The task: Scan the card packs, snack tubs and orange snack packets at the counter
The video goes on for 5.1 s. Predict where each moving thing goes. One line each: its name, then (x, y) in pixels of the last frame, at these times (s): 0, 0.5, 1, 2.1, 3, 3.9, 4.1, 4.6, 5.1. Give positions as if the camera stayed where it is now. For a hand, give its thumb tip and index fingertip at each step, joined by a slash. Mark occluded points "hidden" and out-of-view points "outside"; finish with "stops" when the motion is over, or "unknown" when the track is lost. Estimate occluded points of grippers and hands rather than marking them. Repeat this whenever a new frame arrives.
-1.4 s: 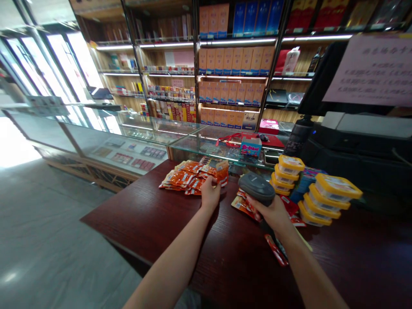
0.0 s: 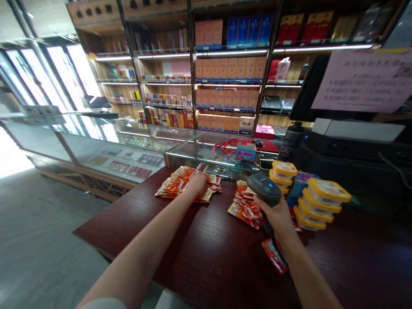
gray handheld barcode scanner: (264, 189) (281, 185) (278, 185) (250, 196) (252, 195) (265, 188) (266, 189) (272, 187) (281, 184)
orange snack packet: hidden (242, 186) (240, 181) (221, 182) (222, 184) (200, 182) hidden hidden hidden
left hand: (206, 184)/(209, 184) (234, 190)/(236, 189) (244, 187)/(240, 186) (219, 190)/(220, 191) (220, 191)/(222, 193) (202, 182)/(203, 182) (206, 187)/(208, 187) (215, 202)/(215, 196) (246, 187)/(244, 183)
right hand: (253, 196)/(257, 202) (266, 190)/(270, 194) (264, 188)/(268, 193) (242, 206)/(249, 215) (243, 204)/(249, 210) (254, 195)/(258, 199) (254, 195)/(258, 200) (258, 194)/(264, 196) (266, 189)/(269, 194)

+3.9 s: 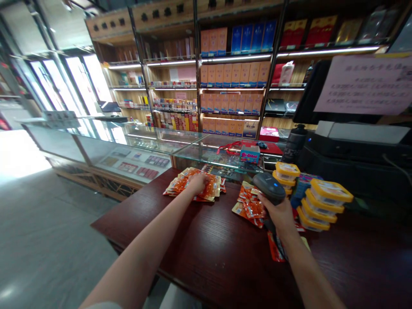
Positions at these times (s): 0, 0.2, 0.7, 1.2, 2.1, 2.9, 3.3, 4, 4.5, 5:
gray handheld barcode scanner: (268, 188) (269, 188) (275, 186) (284, 184) (268, 186) (252, 195) (251, 196) (256, 193) (261, 192) (265, 189)
orange snack packet: hidden hidden (247, 189) (251, 186) hidden (223, 181) (211, 174) (215, 178) (207, 178) (201, 177)
left hand: (208, 182)/(209, 182) (211, 186)/(213, 187) (220, 201)/(220, 196) (250, 187)/(248, 183) unknown
right hand: (257, 194)/(262, 198) (258, 194)/(262, 199) (261, 193)/(268, 195) (269, 188)/(273, 193) (257, 195)/(260, 196) (245, 204)/(250, 203) (244, 205)/(248, 209) (248, 202)/(252, 199) (252, 200)/(256, 199) (256, 197)/(258, 195)

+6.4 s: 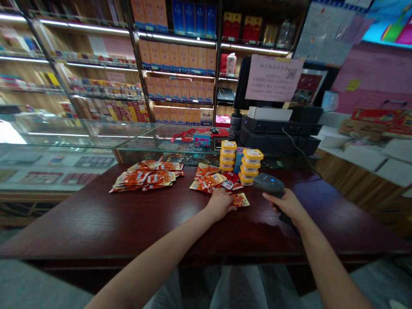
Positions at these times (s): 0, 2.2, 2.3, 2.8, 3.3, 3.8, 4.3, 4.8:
gray handheld barcode scanner: (269, 185) (216, 173) (216, 173) (224, 168) (231, 164) (229, 165) (214, 173) (217, 171)
orange snack packet: (238, 200) (159, 172) (160, 175) hidden hidden hidden hidden hidden
orange snack packet: hidden hidden hidden (198, 170) (203, 167) (203, 158) (181, 166) (183, 163)
left hand: (237, 211)/(232, 206) (155, 168)/(157, 169) (155, 169)/(158, 168) (171, 178)/(172, 175) (206, 175)/(207, 174) (199, 162)/(200, 163) (175, 169)/(173, 170) (190, 176)/(194, 175)
right hand: (261, 194)/(268, 198) (209, 180)/(213, 180) (210, 180)/(213, 177) (217, 174)/(220, 175) (223, 170)/(226, 173) (221, 170)/(225, 170) (208, 180)/(210, 177) (210, 179)/(212, 175)

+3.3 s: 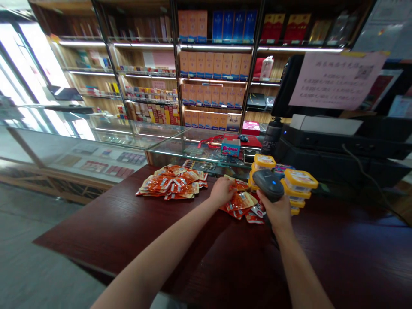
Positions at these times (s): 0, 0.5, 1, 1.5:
gray handheld barcode scanner: (268, 185) (266, 185) (247, 194) (251, 192)
orange snack packet: (232, 182) (234, 172) (209, 179) (211, 176)
left hand: (234, 190)/(235, 189) (227, 174)/(228, 176) (200, 179)/(198, 180) (216, 190)/(220, 188)
right hand: (258, 190)/(260, 194) (256, 191)/(260, 190) (239, 202)/(241, 197) (241, 200)/(244, 195)

